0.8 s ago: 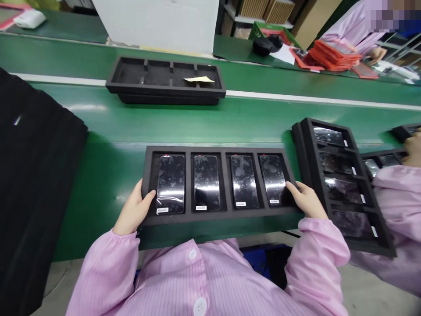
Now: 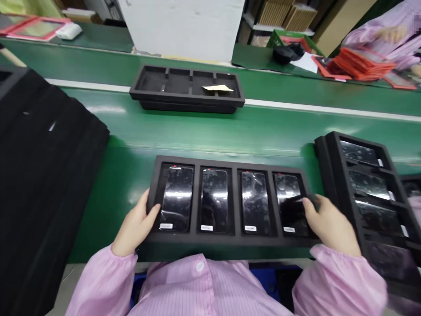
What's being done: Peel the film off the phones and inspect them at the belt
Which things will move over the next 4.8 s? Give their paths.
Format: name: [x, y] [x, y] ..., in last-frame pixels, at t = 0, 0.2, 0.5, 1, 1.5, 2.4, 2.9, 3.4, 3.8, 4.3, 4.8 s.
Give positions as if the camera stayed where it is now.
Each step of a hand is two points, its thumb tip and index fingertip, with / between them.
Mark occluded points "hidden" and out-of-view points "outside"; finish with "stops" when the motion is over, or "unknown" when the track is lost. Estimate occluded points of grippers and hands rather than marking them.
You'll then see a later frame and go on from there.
black foam tray with four slots: [234, 202] [233, 200] [231, 197] [230, 198] [227, 195] [226, 193] [229, 198] [230, 196] [230, 200] [232, 199] [228, 194]
black phone with white label: [291, 205] [289, 195] [289, 195] [289, 195] [289, 195] [289, 195] [289, 195] [289, 195] [289, 195] [290, 198] [289, 193]
clear film with red tab: [176, 198] [179, 199] [179, 199] [179, 199] [187, 199] [179, 200] [172, 205] [164, 195] [178, 198] stops
clear film with red tab: [255, 203] [250, 182] [250, 182] [250, 182] [250, 182] [250, 182] [250, 182] [250, 182] [250, 182] [254, 196] [250, 193]
left hand: [156, 202]/[152, 185] [157, 205]/[153, 185] [157, 206]/[150, 180] [165, 158]/[171, 150] [167, 158]/[172, 157] [167, 176]/[172, 154] [168, 181]/[171, 150] [168, 182]/[172, 153] [169, 181]/[174, 155] [166, 168]/[174, 155] [165, 168]/[174, 157]
right hand: [300, 196]/[307, 195] [247, 175]/[248, 163] [184, 177]/[184, 169] [176, 174]/[175, 167] [189, 173]/[189, 177] [173, 173]/[170, 172] [168, 173]/[154, 161] [176, 158]/[173, 156] [223, 168]/[221, 166] [212, 178]/[215, 173] [216, 175]/[213, 177]

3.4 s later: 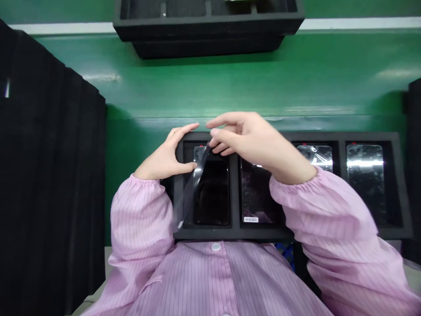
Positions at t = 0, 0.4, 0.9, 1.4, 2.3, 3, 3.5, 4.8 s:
black foam tray with four slots: [289, 184] [291, 190] [294, 190] [289, 182] [289, 183] [291, 190] [294, 190] [248, 194]
black phone with white label: [212, 188] [212, 188] [211, 189] [209, 187] [211, 186] [208, 188] [207, 188] [162, 193]
black phone with white label: [366, 183] [366, 183] [370, 181] [370, 175] [368, 169] [364, 178] [365, 184] [323, 187]
clear film with red tab: [195, 183] [212, 186] [211, 188] [209, 186] [212, 185] [209, 188] [208, 188] [163, 193]
clear film with red tab: [259, 191] [259, 191] [261, 189] [259, 186] [265, 188] [269, 193] [253, 195] [208, 190]
clear film with red tab: [316, 162] [316, 162] [320, 182] [315, 178] [313, 196] [316, 183] [316, 180] [260, 189]
left hand: [197, 166]/[198, 125] [198, 165]/[200, 128] [192, 148]/[199, 128] [191, 148]/[200, 131] [189, 148]/[199, 130] [192, 149]/[197, 131] [192, 150]/[196, 130] [148, 148]/[149, 138]
right hand: [211, 133]/[204, 130] [277, 144]/[272, 141] [257, 158]/[259, 150] [265, 154]/[261, 158] [283, 160]/[285, 165] [262, 168]/[241, 166] [249, 170]/[238, 168] [275, 152]/[272, 150]

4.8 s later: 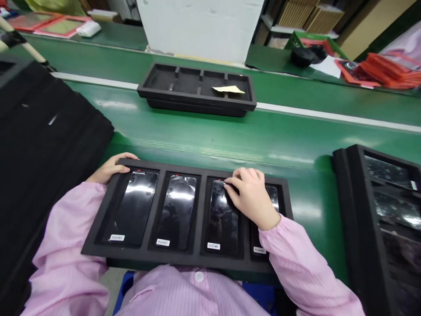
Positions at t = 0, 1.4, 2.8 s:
black phone with white label: [267, 219] [263, 228] [263, 214]
clear film with red tab: [176, 212] [177, 222] [168, 211]
clear film with red tab: [224, 218] [233, 220] [212, 225]
right hand: [226, 184]/[226, 183] [240, 188]/[242, 192] [214, 193]/[203, 191]

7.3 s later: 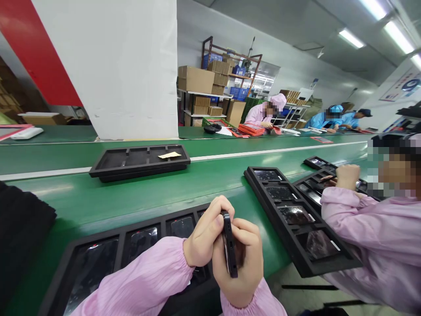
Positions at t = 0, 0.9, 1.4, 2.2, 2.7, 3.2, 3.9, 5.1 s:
dark smartphone: [229, 243] [225, 230] [223, 246] [224, 251] [222, 247] [223, 251] [223, 259] [224, 256]
left hand: [223, 215]/[230, 226] [238, 260]/[223, 249] [226, 262]/[211, 272] [221, 270]/[209, 280] [222, 265]/[211, 276] [222, 269]/[205, 276] [218, 281]/[205, 288] [222, 274]/[205, 276]
right hand: [223, 236]/[226, 231] [236, 214]/[218, 207] [228, 236]/[211, 214] [229, 245]/[208, 220] [226, 234]/[205, 222] [227, 248]/[209, 222] [228, 253]/[210, 224] [222, 244]/[218, 226]

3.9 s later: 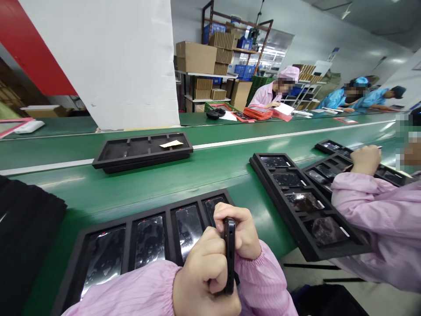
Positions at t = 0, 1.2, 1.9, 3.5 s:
dark smartphone: [229, 255] [224, 256] [232, 259] [237, 267]
left hand: [223, 275]/[209, 285] [228, 268]/[210, 270] [232, 268]/[209, 268] [231, 275]/[220, 281]
right hand: [234, 251]/[214, 218] [228, 239]/[223, 218] [229, 237]/[229, 218] [241, 253]/[227, 226]

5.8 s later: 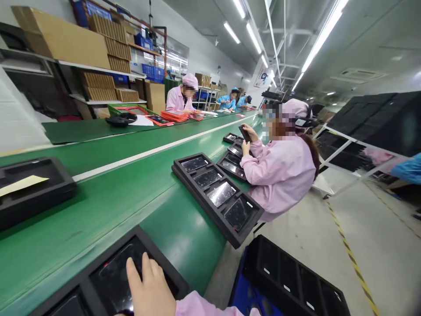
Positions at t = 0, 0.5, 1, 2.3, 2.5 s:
black phone with white label: [132, 281] [132, 281] [132, 281] outside outside
right hand: outside/[130, 259] [133, 288]/[139, 245] [119, 303]/[130, 259] outside/[65, 303] outside/[65, 299]

